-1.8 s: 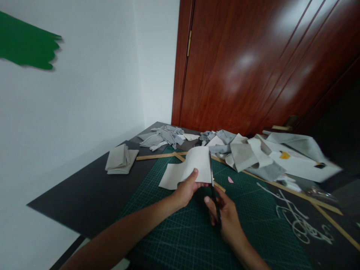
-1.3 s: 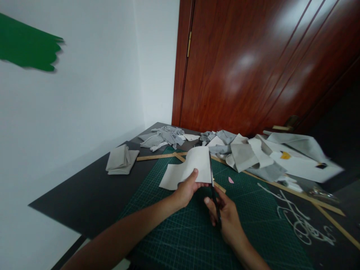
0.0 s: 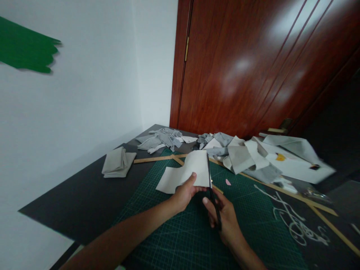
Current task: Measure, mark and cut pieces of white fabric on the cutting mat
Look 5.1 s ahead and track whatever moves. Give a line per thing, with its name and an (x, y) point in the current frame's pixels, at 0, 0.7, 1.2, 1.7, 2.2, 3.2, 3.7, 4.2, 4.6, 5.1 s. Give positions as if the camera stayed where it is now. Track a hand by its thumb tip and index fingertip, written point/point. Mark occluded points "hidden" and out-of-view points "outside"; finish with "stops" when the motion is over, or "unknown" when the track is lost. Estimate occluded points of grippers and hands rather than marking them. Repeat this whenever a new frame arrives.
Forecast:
white fabric piece: (189, 171) (189, 171) (189, 171) (204, 183) (197, 176) (204, 182) (200, 182) (180, 158) (182, 159) (186, 163)
black scissors: (211, 192) (212, 192) (211, 192) (233, 179) (221, 184) (229, 182) (222, 180) (206, 197) (203, 201) (201, 200)
left hand: (196, 172)/(205, 176) (196, 172)/(206, 178) (196, 172)/(203, 174) (206, 189)/(209, 187) (187, 163)/(197, 166) (189, 188)/(216, 179) (203, 178)/(205, 179) (174, 153)/(181, 148) (177, 155)/(185, 150) (184, 159)/(188, 154)
right hand: (202, 198)/(203, 186) (202, 200)/(202, 187) (204, 197)/(203, 186) (221, 186)/(225, 178) (208, 193)/(215, 181) (219, 185)/(222, 182) (210, 192)/(217, 178) (202, 211)/(202, 194) (197, 212)/(198, 196) (196, 213)/(197, 199)

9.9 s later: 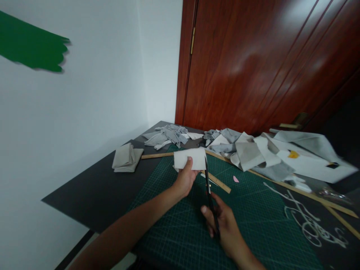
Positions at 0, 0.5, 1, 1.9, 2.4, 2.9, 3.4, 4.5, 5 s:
white fabric piece: (191, 157) (193, 162) (198, 166) (197, 166) (197, 166) (196, 165) (201, 164) (197, 159) (197, 159)
black scissors: (209, 194) (211, 193) (215, 191) (214, 190) (214, 190) (215, 190) (219, 189) stops
left hand: (192, 156)/(193, 151) (194, 159)/(195, 153) (198, 163)/(202, 159) (196, 162)/(202, 159) (197, 162)/(202, 160) (201, 166)/(202, 159) (198, 161)/(199, 154) (194, 155)/(194, 152) (194, 155)/(194, 151)
right hand: (201, 204)/(201, 193) (208, 201)/(206, 192) (212, 199)/(209, 191) (210, 197)/(208, 191) (209, 198)/(208, 191) (209, 198)/(208, 191) (215, 195)/(213, 184) stops

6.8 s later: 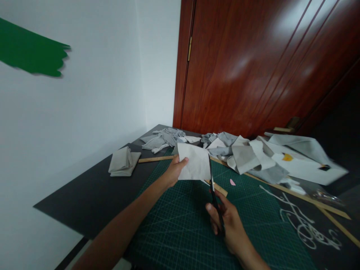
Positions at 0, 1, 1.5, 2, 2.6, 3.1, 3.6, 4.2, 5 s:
white fabric piece: (193, 162) (197, 166) (194, 173) (190, 167) (191, 165) stops
black scissors: (213, 194) (216, 187) (215, 187) (213, 187) stops
left hand: (191, 158)/(190, 154) (192, 163)/(193, 159) (185, 157)/(196, 167) (176, 151)/(194, 157) (189, 158)/(192, 156) (190, 158)/(192, 153) (193, 159)/(193, 156) stops
right hand: (206, 201)/(205, 189) (218, 197)/(211, 187) (214, 199)/(210, 186) (212, 202)/(209, 187) (213, 208)/(208, 190) (211, 204)/(208, 188) (207, 200)/(207, 188) (208, 201)/(208, 188) (210, 198)/(208, 188)

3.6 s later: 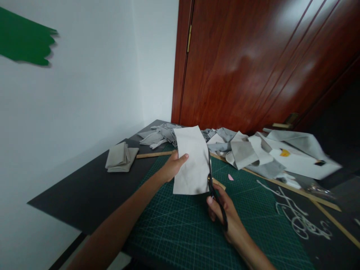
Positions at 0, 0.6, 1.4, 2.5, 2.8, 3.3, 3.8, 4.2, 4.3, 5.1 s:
white fabric piece: (192, 160) (193, 160) (192, 160) (192, 160) (192, 160) (192, 160) (192, 160) (191, 160) (191, 159) (199, 167)
black scissors: (211, 185) (212, 185) (212, 185) (211, 186) (211, 187) (211, 187) (211, 188) (211, 188) (211, 188) (219, 183)
left hand: (192, 155)/(192, 151) (191, 155)/(192, 150) (192, 155)/(191, 150) (192, 155)/(192, 151) (191, 155)/(191, 151) (191, 155)/(190, 151) (191, 155)/(191, 151) (191, 155)/(191, 151) (191, 155)/(190, 151) (199, 167)/(199, 160)
right hand: (206, 195)/(206, 183) (206, 196)/(206, 183) (208, 194)/(206, 184) (207, 194)/(205, 186) (207, 195)/(206, 186) (206, 195)/(204, 187) (205, 195)/(204, 187) (204, 195)/(203, 185) (204, 195)/(203, 185) (217, 189)/(213, 183)

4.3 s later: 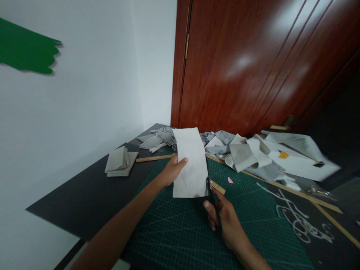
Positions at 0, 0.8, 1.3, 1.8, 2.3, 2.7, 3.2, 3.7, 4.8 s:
white fabric piece: (191, 163) (198, 170) (192, 170) (193, 168) (195, 168) (195, 168) (194, 168) (194, 168) (197, 174)
black scissors: (211, 191) (218, 186) (214, 188) (214, 189) (213, 188) (213, 189) (213, 189) (213, 190) (216, 190)
left hand: (190, 158)/(189, 154) (198, 170)/(198, 163) (182, 151)/(197, 160) (186, 156)/(200, 162) (187, 158)/(200, 161) (187, 158)/(200, 162) (186, 158)/(201, 163) (186, 158)/(199, 161) (189, 160)/(204, 168)
right hand: (203, 199)/(202, 188) (216, 192)/(212, 186) (211, 197)/(208, 188) (213, 198)/(209, 187) (211, 196)/(209, 187) (211, 195)/(208, 188) (209, 196)/(207, 191) (209, 197)/(206, 190) (213, 194)/(210, 188)

